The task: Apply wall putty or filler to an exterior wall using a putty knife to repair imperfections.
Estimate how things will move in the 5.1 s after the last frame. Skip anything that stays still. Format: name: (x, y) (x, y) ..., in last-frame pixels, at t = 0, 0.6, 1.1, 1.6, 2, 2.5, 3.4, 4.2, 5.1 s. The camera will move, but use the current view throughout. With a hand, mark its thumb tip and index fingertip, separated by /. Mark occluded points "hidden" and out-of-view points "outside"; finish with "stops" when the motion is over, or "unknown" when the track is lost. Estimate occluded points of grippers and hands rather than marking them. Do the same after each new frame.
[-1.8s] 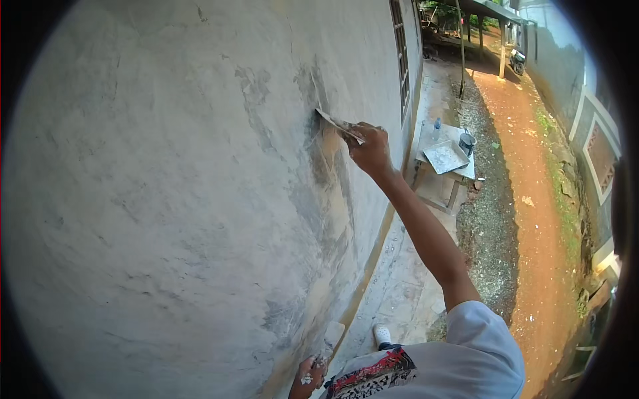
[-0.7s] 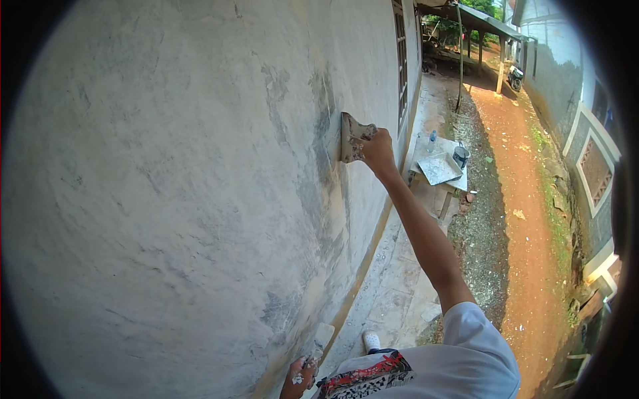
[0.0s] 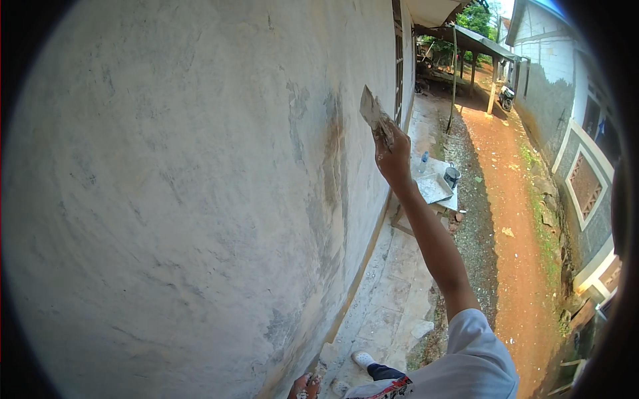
wide red plastic putty scraper: (375, 112) (340, 205) (401, 243) (393, 274) (405, 307) (426, 246) (414, 271) (418, 291) (422, 273)
narrow metal putty knife: (323, 364) (338, 336) (377, 309) (389, 307) (383, 304) (398, 315) (419, 306) (388, 322) (392, 316)
left hand: (313, 390)/(310, 374) (341, 357)/(342, 357) (377, 340)/(371, 333) (396, 336)/(391, 331) (391, 333)/(386, 326) (401, 342)/(399, 337) (421, 334)/(413, 328) (388, 338)/(383, 334) (393, 339)/(390, 339)
right hand: (376, 134)/(377, 122) (355, 224)/(350, 213) (414, 236)/(407, 232) (406, 275)/(403, 261) (409, 310)/(407, 299) (418, 250)/(418, 256) (405, 272)/(401, 277) (411, 289)/(410, 304) (412, 268)/(404, 276)

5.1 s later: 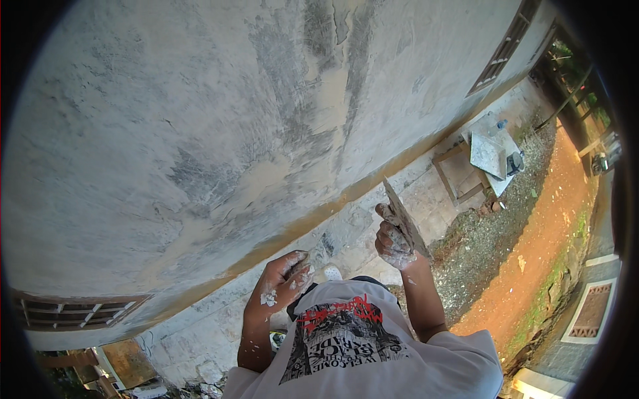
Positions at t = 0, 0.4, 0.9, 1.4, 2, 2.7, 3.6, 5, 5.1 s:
wide red plastic putty scraper: (403, 220) (421, 203) (399, 199) (377, 213) (392, 217) (385, 242) (359, 221) (338, 221) (337, 220)
narrow metal putty knife: (327, 243) (359, 263) (372, 262) (373, 258) (347, 242) (346, 244) (319, 223) (312, 210) (313, 207)
left hand: (306, 271)/(307, 268) (323, 292)/(336, 281) (347, 292)/(351, 287) (347, 289)/(349, 280) (326, 272)/(329, 268) (323, 279)/(330, 271) (313, 258)/(313, 253) (313, 258)/(306, 240) (313, 256)/(305, 238)
right hand: (397, 206)/(381, 207) (413, 184)/(397, 186) (378, 179)/(369, 202) (363, 208)/(352, 227) (370, 210)/(357, 210) (357, 232)/(343, 232) (384, 216)/(375, 209) (345, 228)/(358, 216) (346, 229)/(360, 214)

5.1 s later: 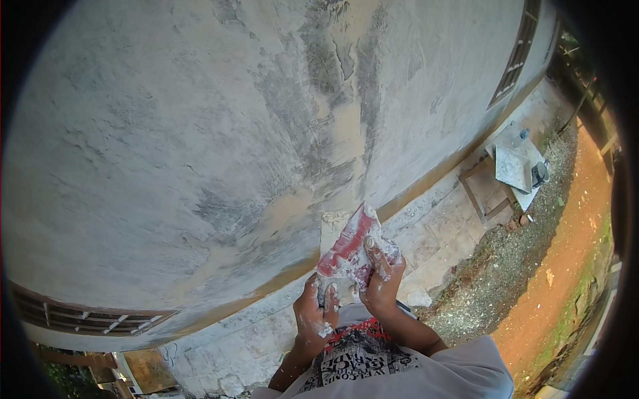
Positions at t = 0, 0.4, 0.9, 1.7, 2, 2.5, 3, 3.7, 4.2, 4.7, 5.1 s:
wide red plastic putty scraper: (356, 250) (358, 247) (359, 242) (388, 227) (393, 110) (377, 94) (346, 59) (347, 67) outside (344, 114) (295, 87)
narrow metal putty knife: (330, 241) (328, 239) (330, 241) (328, 256) (315, 254) (294, 260) (281, 262) (291, 256) (269, 263) (267, 265) (267, 276)
left hand: (330, 287)/(322, 270) (329, 288)/(320, 273) (330, 287)/(323, 271) (324, 287)/(320, 275) (313, 283)/(312, 278) (294, 289)/(295, 289) (284, 288)/(284, 288) (291, 279)/(290, 281) (271, 287)/(272, 291) (264, 291)/(260, 278) (257, 296)/(259, 288)
right hand: (365, 259)/(378, 245) (372, 266)/(367, 243) (375, 238)/(374, 233) (404, 216)/(397, 207) (415, 110)/(407, 104) (394, 106)/(391, 95) (347, 91)/(343, 62) (338, 100)/(338, 80) outside (361, 141)/(349, 120) (299, 126)/(300, 99)

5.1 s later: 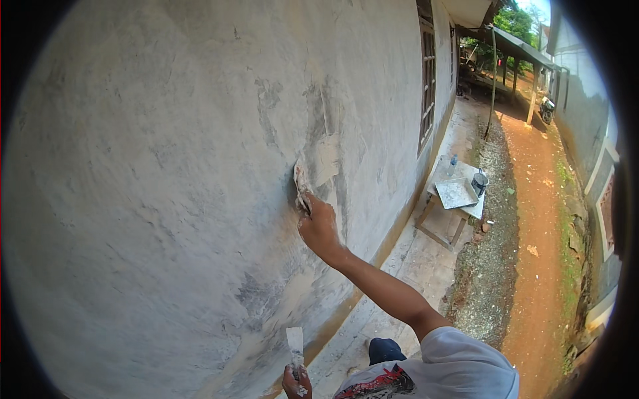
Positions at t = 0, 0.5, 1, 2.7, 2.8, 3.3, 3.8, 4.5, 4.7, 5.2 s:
wide red plastic putty scraper: (302, 187) (336, 163) (331, 117) (338, 92) (319, 104) (298, 95) (339, 78) (308, 157) (324, 178) (306, 199)
narrow metal putty knife: (297, 350) (289, 351) (290, 345) (289, 353) (287, 353) (289, 351) (284, 357) (285, 356) (284, 355) (288, 350)
left hand: (294, 369)/(292, 363) (287, 373)/(288, 364) (301, 367)/(289, 358) (283, 369)/(283, 363) (283, 370)/(282, 363) (286, 370)/(285, 363) (279, 381)/(281, 371) (281, 379)/(279, 369) (279, 379)/(280, 368) (284, 374)/(281, 365)
right hand: (310, 213)/(305, 195) (335, 178)/(334, 166) (322, 139)/(322, 131) (340, 106)/(339, 96) (326, 121)/(321, 106) (303, 124)/(298, 106) (345, 92)/(340, 82) (313, 187)/(311, 168) (334, 194)/(327, 179) (315, 209)/(308, 192)

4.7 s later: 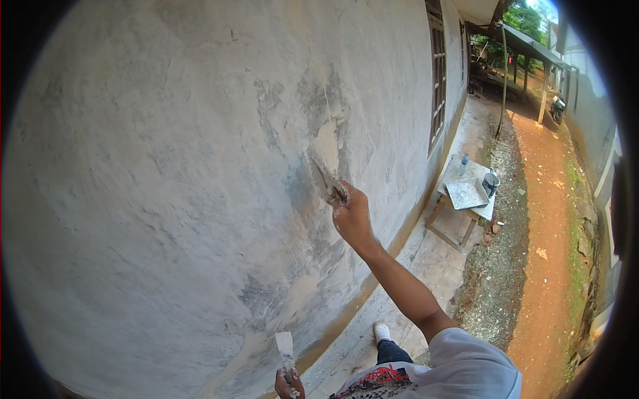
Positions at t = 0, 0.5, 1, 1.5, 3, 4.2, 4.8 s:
wide red plastic putty scraper: (329, 180) (309, 201) (292, 176) (319, 196) (366, 194) (325, 275) (311, 292)
left hand: (280, 378)/(282, 367) (286, 373)/(283, 364) (284, 374)/(282, 367) (291, 374)/(286, 373) (289, 378)/(291, 382) (293, 374)/(294, 378) (288, 380)/(289, 381)
right hand: (338, 196)/(331, 180) (318, 211)/(312, 194) (309, 199)/(301, 180) (319, 219)/(320, 203) (363, 208)/(361, 195) (333, 284)/(330, 278) (321, 301)/(317, 292)

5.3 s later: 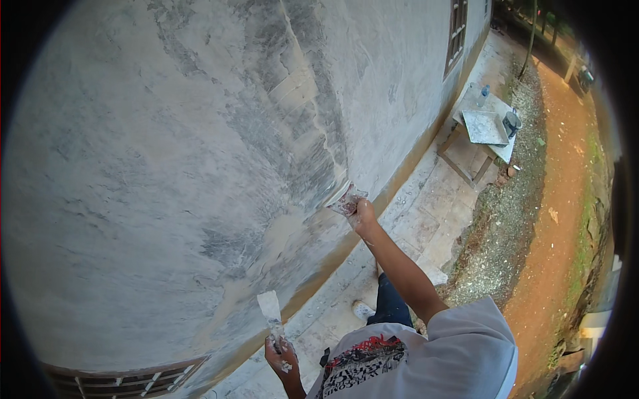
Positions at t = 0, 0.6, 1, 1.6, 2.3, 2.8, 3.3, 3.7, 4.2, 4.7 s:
wide red plastic putty scraper: (346, 199) (329, 142) (359, 166) (323, 154) (354, 182) (308, 171) (321, 133) (345, 205) (340, 202) (329, 187)
narrow metal putty knife: (273, 316) (275, 310) (280, 300) (273, 307) (273, 310) (269, 320) (271, 314) (261, 326) (260, 322) (260, 311)
left hand: (282, 341)/(282, 339) (285, 333)/(285, 331) (289, 326)/(290, 324) (285, 331)/(284, 329) (284, 334)/(283, 335) (279, 345)/(280, 343) (283, 339)/(282, 336) (274, 348)/(273, 346) (272, 343)/(270, 342) (270, 334)/(271, 332)
right hand: (352, 197)/(343, 187) (332, 123)/(323, 118) (366, 161)/(355, 152) (331, 135)/(326, 133) (358, 178)/(348, 167) (305, 154)/(303, 154) (343, 133)/(325, 121) (353, 200)/(344, 195) (343, 197)/(340, 192) (335, 180)/(331, 173)

